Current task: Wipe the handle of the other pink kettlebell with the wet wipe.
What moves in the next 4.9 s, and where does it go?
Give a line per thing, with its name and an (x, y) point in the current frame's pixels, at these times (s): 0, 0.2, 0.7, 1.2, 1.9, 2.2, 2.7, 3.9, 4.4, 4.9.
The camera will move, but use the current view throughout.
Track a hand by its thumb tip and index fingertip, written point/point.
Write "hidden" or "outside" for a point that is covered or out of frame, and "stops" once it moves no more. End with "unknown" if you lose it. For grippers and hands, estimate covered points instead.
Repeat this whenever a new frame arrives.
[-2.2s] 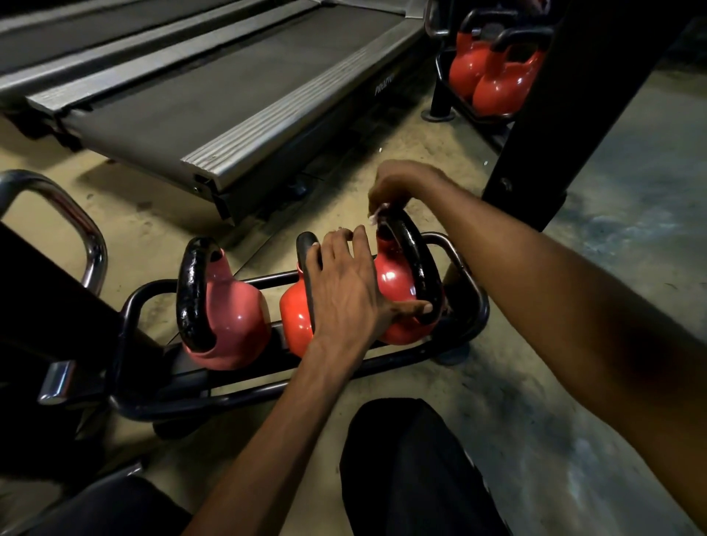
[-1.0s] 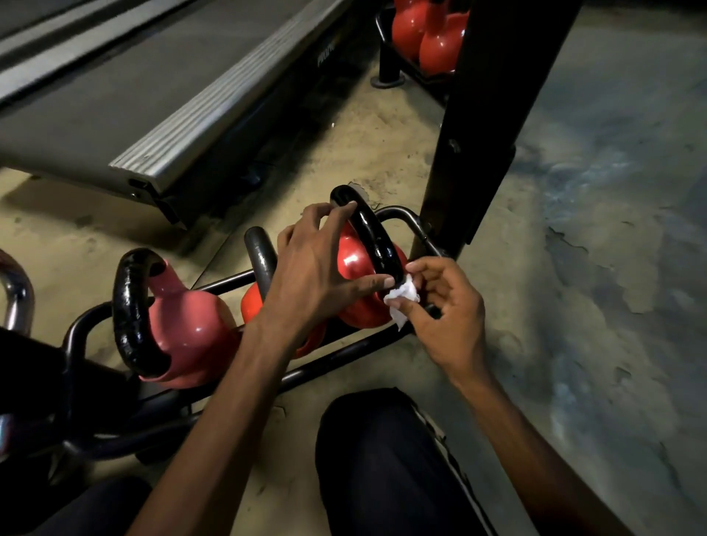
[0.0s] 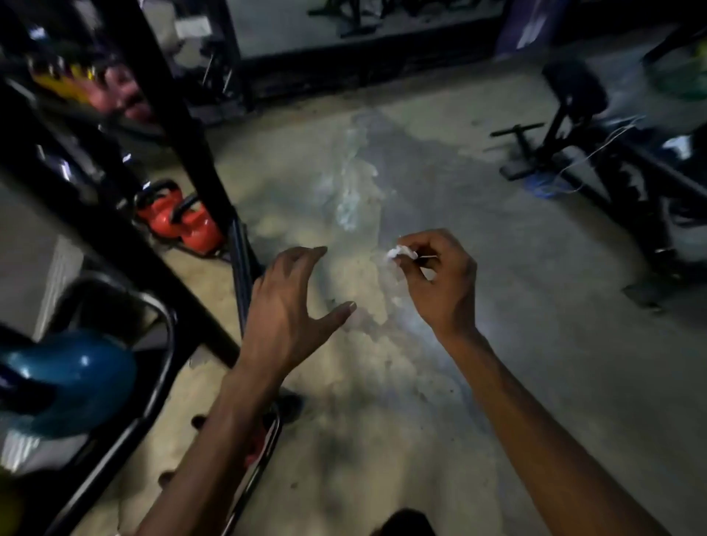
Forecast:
white wet wipe: (402, 253) (494, 60) outside outside outside outside outside (97, 65) (92, 90) (93, 86)
left hand: (353, 303)/(324, 252) (399, 139)/(358, 60) outside outside outside outside outside (139, 76)/(114, 74) stops
right hand: (401, 251)/(404, 249) (499, 51)/(502, 60) outside outside outside outside outside (97, 66)/(96, 64) (94, 86)/(94, 93) (93, 86)/(93, 86)

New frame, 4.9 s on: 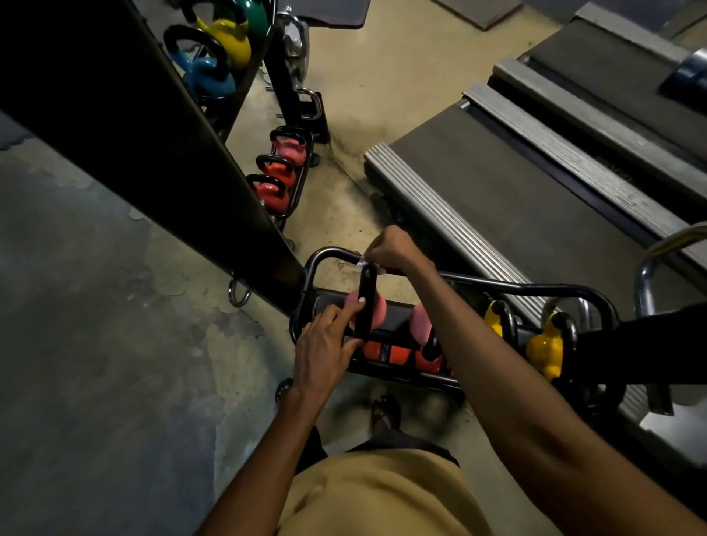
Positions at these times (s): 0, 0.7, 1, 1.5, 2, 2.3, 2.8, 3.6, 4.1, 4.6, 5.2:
white wet wipe: (363, 263) (361, 286) (362, 307) (358, 330) (369, 339) (371, 298) (374, 281) (367, 326) (356, 298) (359, 292) (364, 286)
left hand: (356, 343)/(357, 301) (358, 330)/(346, 283) (359, 344)/(361, 280) (344, 334)/(359, 278) (359, 344)/(361, 279) (356, 339)/(359, 278) (350, 336)/(356, 280) (358, 336)/(360, 279) (345, 320)/(331, 264) (358, 334)/(322, 265) (354, 319)/(344, 263)
right hand: (363, 264)/(369, 268) (362, 288)/(366, 286) (360, 309)/(363, 303) (356, 337)/(360, 332) (371, 339)/(375, 333) (371, 298)/(375, 294) (372, 285)/(367, 282) (374, 324)/(375, 320) (354, 300)/(352, 302) (359, 265)/(364, 255) (360, 291)/(361, 289)

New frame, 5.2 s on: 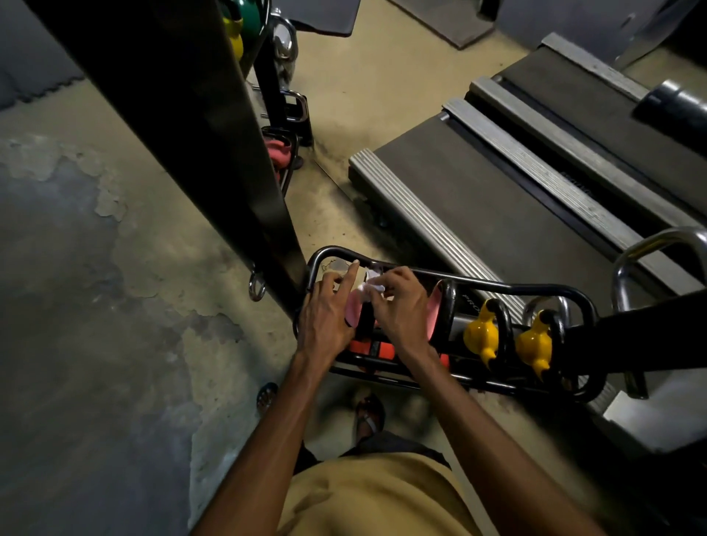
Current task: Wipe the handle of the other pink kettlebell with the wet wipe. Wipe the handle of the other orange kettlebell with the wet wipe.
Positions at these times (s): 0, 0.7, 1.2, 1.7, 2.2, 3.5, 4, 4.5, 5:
white wet wipe: (371, 283) (358, 336) (368, 324) (378, 312) (382, 317) (444, 277) (443, 279) (455, 289) (449, 309)
left hand: (360, 316)/(351, 260) (344, 329)/(375, 273) (357, 335)/(371, 272) (361, 335)/(372, 270) (360, 335)/(372, 269) (434, 354)/(442, 320) (433, 353)/(439, 316) (435, 352)/(442, 314) (431, 355)/(436, 313)
right hand: (367, 288)/(368, 286) (370, 344)/(368, 339) (373, 313)/(370, 307) (378, 317)/(366, 304) (382, 322)/(379, 314) (449, 277)/(452, 274) (446, 285)/(438, 282) (454, 294)/(450, 291) (450, 310)/(443, 309)

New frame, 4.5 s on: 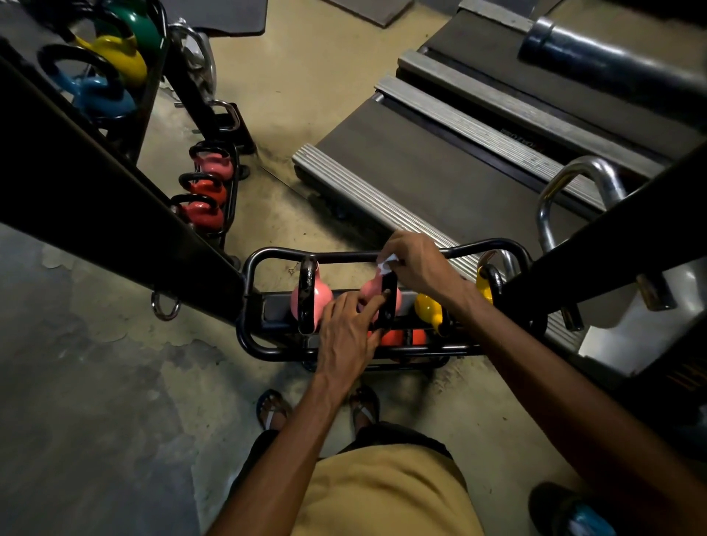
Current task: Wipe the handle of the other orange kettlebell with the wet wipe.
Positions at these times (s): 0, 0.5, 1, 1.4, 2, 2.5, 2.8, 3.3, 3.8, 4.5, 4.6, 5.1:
white wet wipe: (387, 265) (385, 286) (391, 259) (384, 282) (374, 322) (390, 319) (388, 277) (379, 269) (390, 314) (380, 274) (378, 259) (387, 251)
left hand: (381, 331)/(378, 292) (378, 335)/(373, 292) (375, 336)/(372, 296) (378, 329)/(373, 266) (350, 318)/(381, 266) (375, 330)/(379, 267) (372, 329)/(375, 268) (375, 326)/(375, 266) (378, 326)/(377, 266) (377, 320)/(356, 249) (385, 320)/(354, 250) (384, 325)/(357, 250)
right hand: (387, 270)/(383, 268) (386, 286)/(379, 286) (388, 257)/(389, 253) (385, 288)/(381, 281) (374, 329)/(372, 326) (389, 321)/(392, 312) (388, 279)/(390, 275) (382, 276)/(373, 275) (388, 312)/(388, 312) (379, 278)/(380, 274) (378, 265)/(377, 259) (390, 250)/(389, 248)

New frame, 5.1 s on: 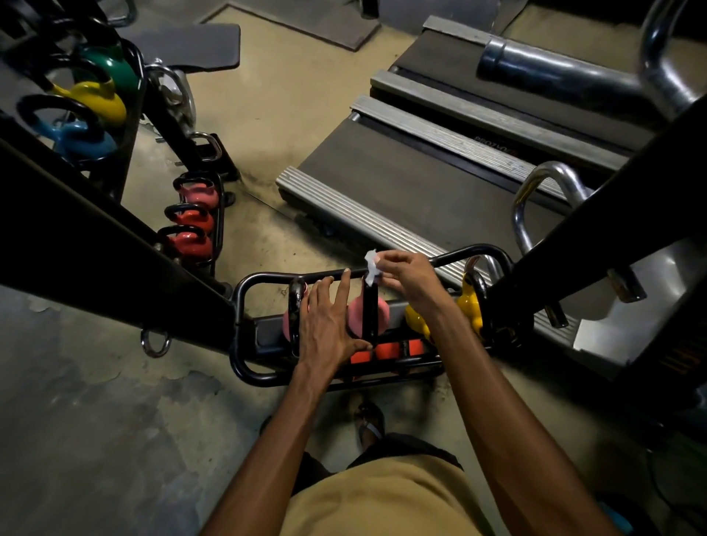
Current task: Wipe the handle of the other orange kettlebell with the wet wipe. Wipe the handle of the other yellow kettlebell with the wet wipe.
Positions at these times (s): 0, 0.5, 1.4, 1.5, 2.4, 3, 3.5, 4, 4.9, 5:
white wet wipe: (371, 266) (379, 288) (375, 274) (375, 276) (430, 284) (432, 286) (416, 284) (428, 283) (444, 349) (448, 345)
left hand: (375, 339)/(342, 268) (372, 345)/(348, 278) (373, 345)/(369, 293) (374, 346)/(367, 294) (434, 352)/(427, 306) (438, 344)/(429, 304) (438, 346)/(423, 307) (440, 341)/(423, 298) (416, 344)/(426, 287) (427, 346)/(427, 286)
right hand: (374, 265)/(373, 263) (384, 295)/(378, 285) (382, 277)/(378, 272) (381, 278)/(377, 274) (439, 287)/(429, 285) (431, 287)/(427, 286) (419, 283)/(415, 284) (427, 285)/(429, 282) (450, 352)/(446, 346) (454, 346)/(449, 342)

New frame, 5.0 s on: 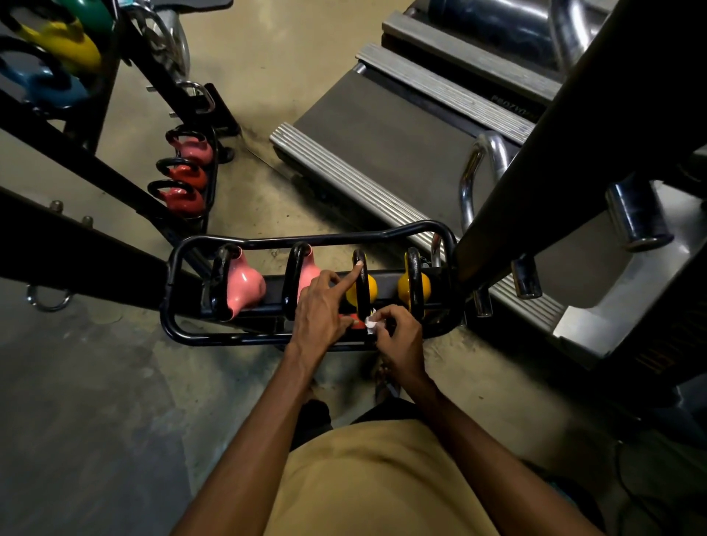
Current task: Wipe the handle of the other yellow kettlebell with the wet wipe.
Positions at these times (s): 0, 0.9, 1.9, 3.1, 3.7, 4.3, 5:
white wet wipe: (373, 324) (368, 283) (368, 254) (347, 245) (369, 292) (399, 282) (403, 271)
small yellow kettlebell with black handle: (362, 290) (362, 290) (362, 290) (364, 289) (372, 285) (382, 287) (375, 281)
left hand: (353, 322)/(355, 263) (353, 320)/(349, 264) (361, 314)/(353, 259) (366, 313)/(350, 270) (370, 320)/(347, 273) (396, 322)/(398, 314) (390, 318)/(385, 298)
right hand: (380, 325)/(374, 321) (362, 291)/(351, 284) (369, 250)/(368, 252) (349, 254)/(350, 243) (376, 293)/(369, 290) (405, 281)/(402, 275) (409, 268)/(403, 262)

